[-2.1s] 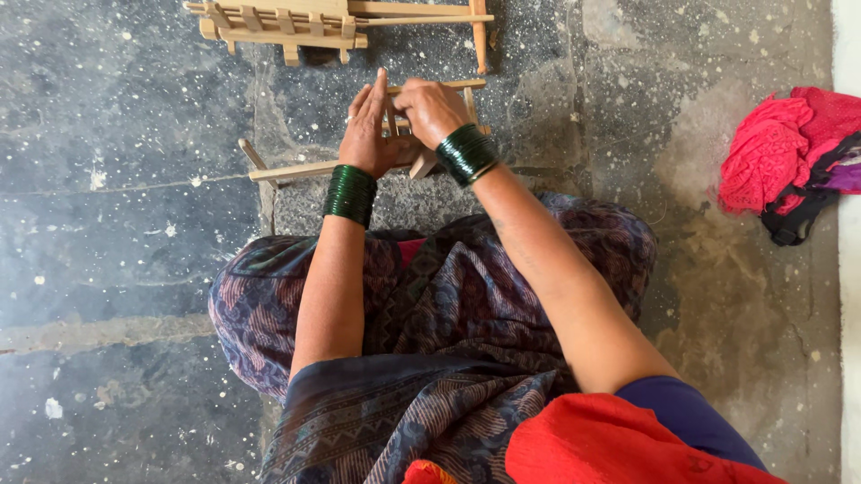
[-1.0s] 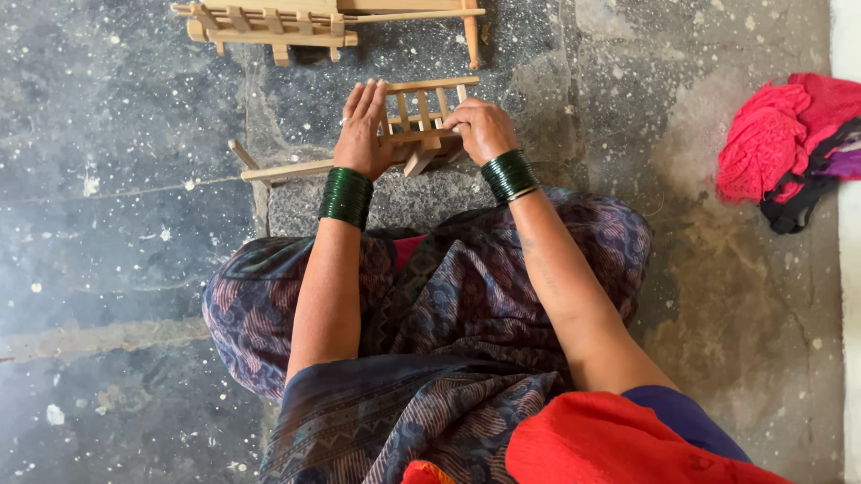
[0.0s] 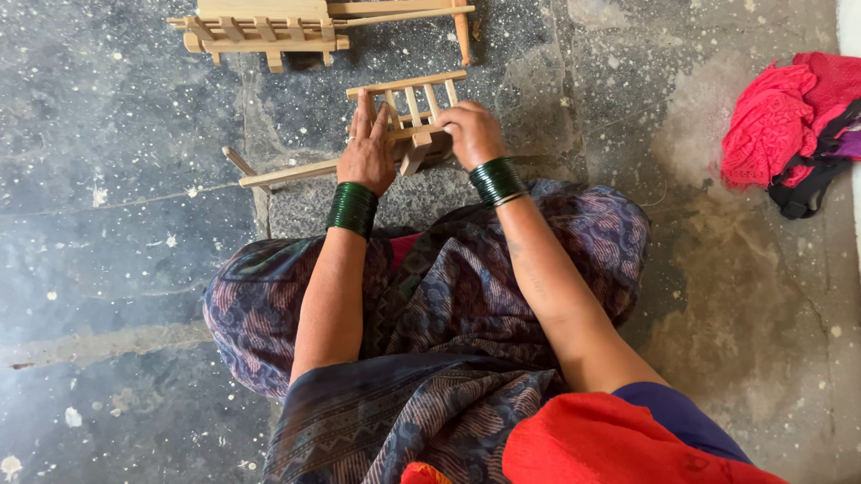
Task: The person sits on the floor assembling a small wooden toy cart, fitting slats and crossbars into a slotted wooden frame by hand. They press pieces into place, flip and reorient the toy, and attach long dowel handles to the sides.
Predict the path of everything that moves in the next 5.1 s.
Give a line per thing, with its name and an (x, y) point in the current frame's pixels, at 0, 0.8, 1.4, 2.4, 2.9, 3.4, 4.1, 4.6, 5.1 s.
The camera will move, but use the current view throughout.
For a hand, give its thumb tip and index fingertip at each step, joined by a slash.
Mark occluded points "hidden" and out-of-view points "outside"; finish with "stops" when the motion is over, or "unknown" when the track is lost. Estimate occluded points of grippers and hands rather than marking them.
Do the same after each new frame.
small wooden toy cart: (400, 132) (398, 132) (398, 132) (378, 126) (375, 136) (375, 135) (390, 126) (394, 130) (398, 129)
left hand: (392, 138)/(383, 98) (397, 144)/(377, 103) (382, 139)/(351, 99) (360, 146)/(354, 118) (374, 176)/(327, 161) (354, 161)/(342, 157) (400, 161)/(396, 150) (402, 165)/(399, 154) (402, 166)/(408, 161)
right hand: (444, 125)/(442, 128) (432, 130)/(422, 137) (467, 114)/(460, 108) (439, 148)/(434, 145) (439, 179)/(434, 180) (448, 167)/(443, 168) (443, 127)/(437, 126) (462, 122)/(457, 120) (423, 154)/(417, 152)

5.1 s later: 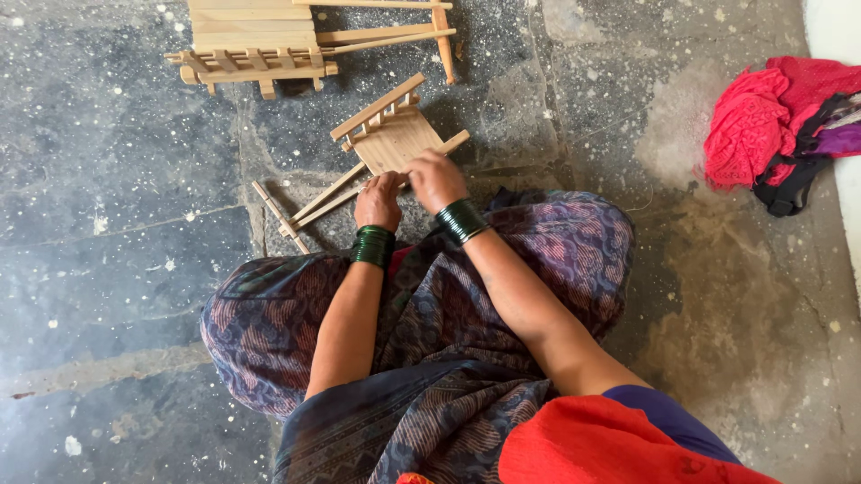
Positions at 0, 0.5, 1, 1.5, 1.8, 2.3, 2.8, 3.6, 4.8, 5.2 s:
small wooden toy cart: (390, 148) (391, 150) (392, 163) (391, 166) (389, 170) (392, 167) (395, 168) (393, 165) stops
left hand: (396, 183)/(401, 179) (404, 193)/(402, 177) (419, 185)/(404, 192) (416, 204)/(408, 208) (424, 189)/(412, 206) (410, 199)/(405, 204) (422, 182)/(410, 201) (416, 181)/(404, 199) (429, 191)/(412, 194) (431, 191)/(412, 193)
right hand: (415, 171)/(409, 169) (416, 173)/(411, 171) (455, 126)/(451, 121) (357, 137)/(350, 138) (398, 111)/(390, 114) (341, 137)/(336, 145) (424, 102)/(420, 104) (464, 153)/(457, 149) (471, 154)/(465, 155) (472, 158)/(465, 157)

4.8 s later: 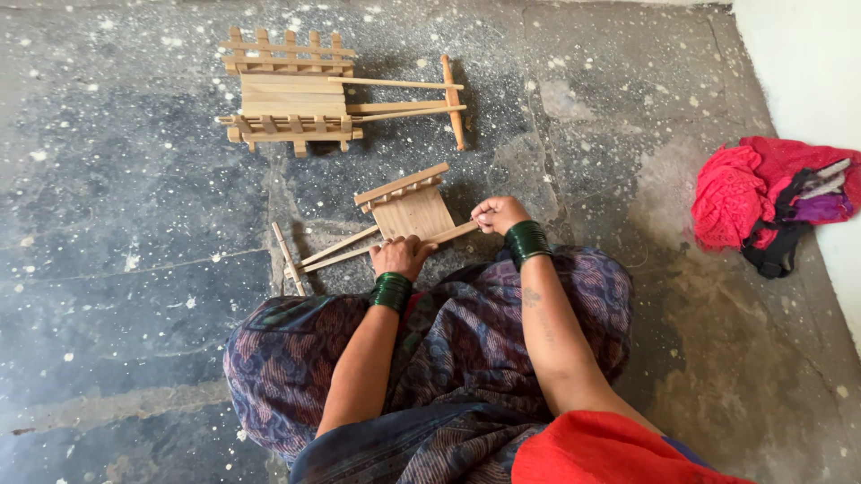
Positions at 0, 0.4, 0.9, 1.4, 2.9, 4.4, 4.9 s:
left hand: (436, 246)/(419, 249) (437, 246)/(419, 248) (439, 247)/(423, 247) (439, 247)/(426, 247) (441, 262)/(440, 262) (458, 268)/(464, 264) (441, 256)/(441, 222)
right hand: (475, 214)/(470, 214) (476, 217)/(471, 216) (480, 214)/(472, 213) (479, 215)/(473, 207) (475, 183)/(473, 177) (437, 207)/(434, 204) (417, 182)/(414, 189)

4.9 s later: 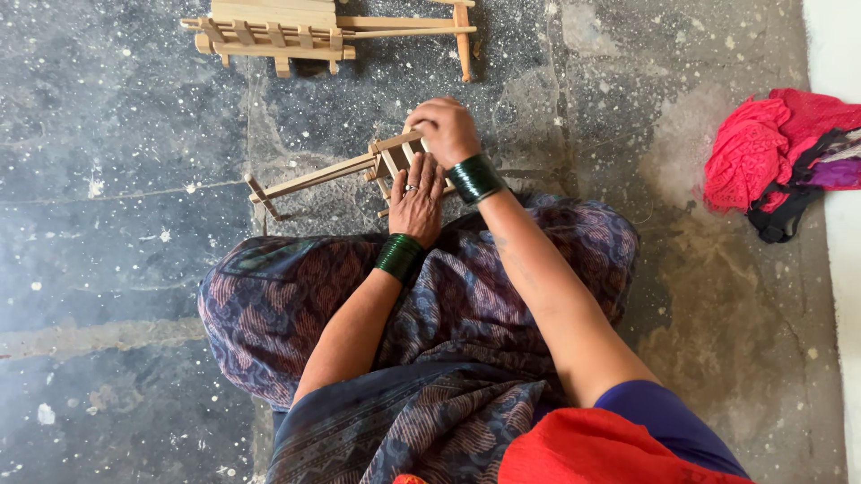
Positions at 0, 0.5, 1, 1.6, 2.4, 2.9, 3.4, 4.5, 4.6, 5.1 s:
left hand: (436, 198)/(439, 162) (429, 207)/(440, 165) (423, 204)/(432, 165) (420, 205)/(430, 165) (425, 200)/(427, 166) (394, 189)/(401, 162) (385, 192)/(375, 164) (398, 188)/(387, 157) stops
right hand: (415, 116)/(411, 123) (455, 119)/(448, 129) (474, 118)/(469, 117) (457, 145)/(451, 148) (437, 147)/(435, 151) (430, 166)/(426, 171) (420, 175)/(415, 181) (386, 162)/(373, 164) (398, 172)/(376, 167) (391, 175)/(384, 175)

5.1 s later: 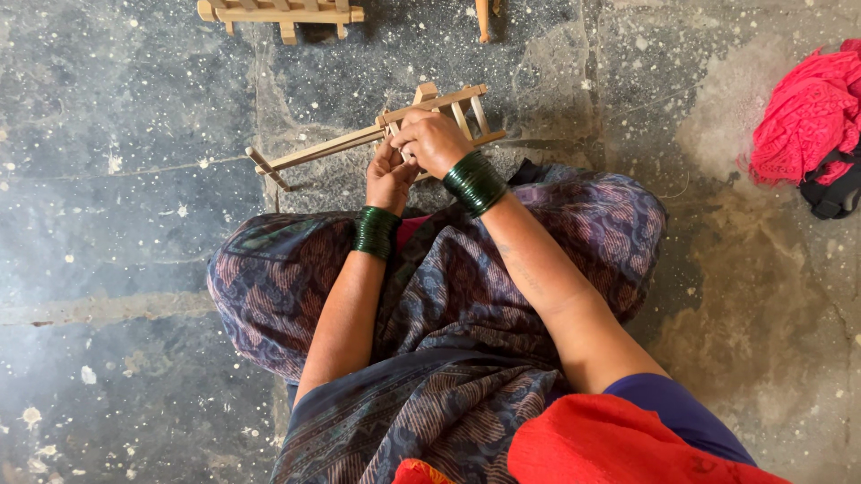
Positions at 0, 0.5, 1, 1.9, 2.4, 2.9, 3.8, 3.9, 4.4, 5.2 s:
right hand: (407, 145)/(400, 146) (405, 139)/(395, 144) (407, 135)/(396, 140) (429, 135)/(423, 142) (426, 121)/(418, 127) (425, 124)/(418, 127) (448, 128)/(443, 136) (439, 112)/(434, 119) (442, 109)/(434, 115) (460, 113)/(456, 120)

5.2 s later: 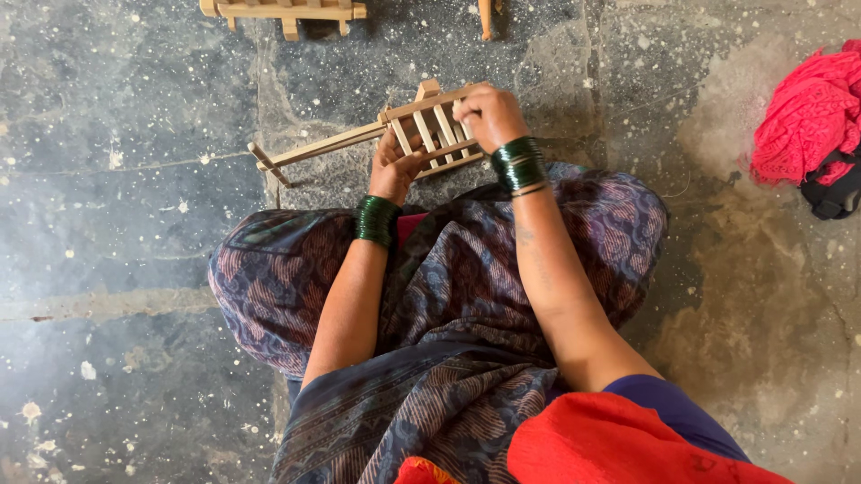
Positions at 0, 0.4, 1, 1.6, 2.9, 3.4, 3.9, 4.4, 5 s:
right hand: (462, 111)/(458, 118) (458, 99)/(451, 102) (446, 111)/(439, 117) (421, 112)/(415, 119) (429, 129)/(422, 141) (418, 119)/(417, 127) (421, 116)/(417, 122) (425, 116)/(415, 120) (422, 108)/(413, 112)

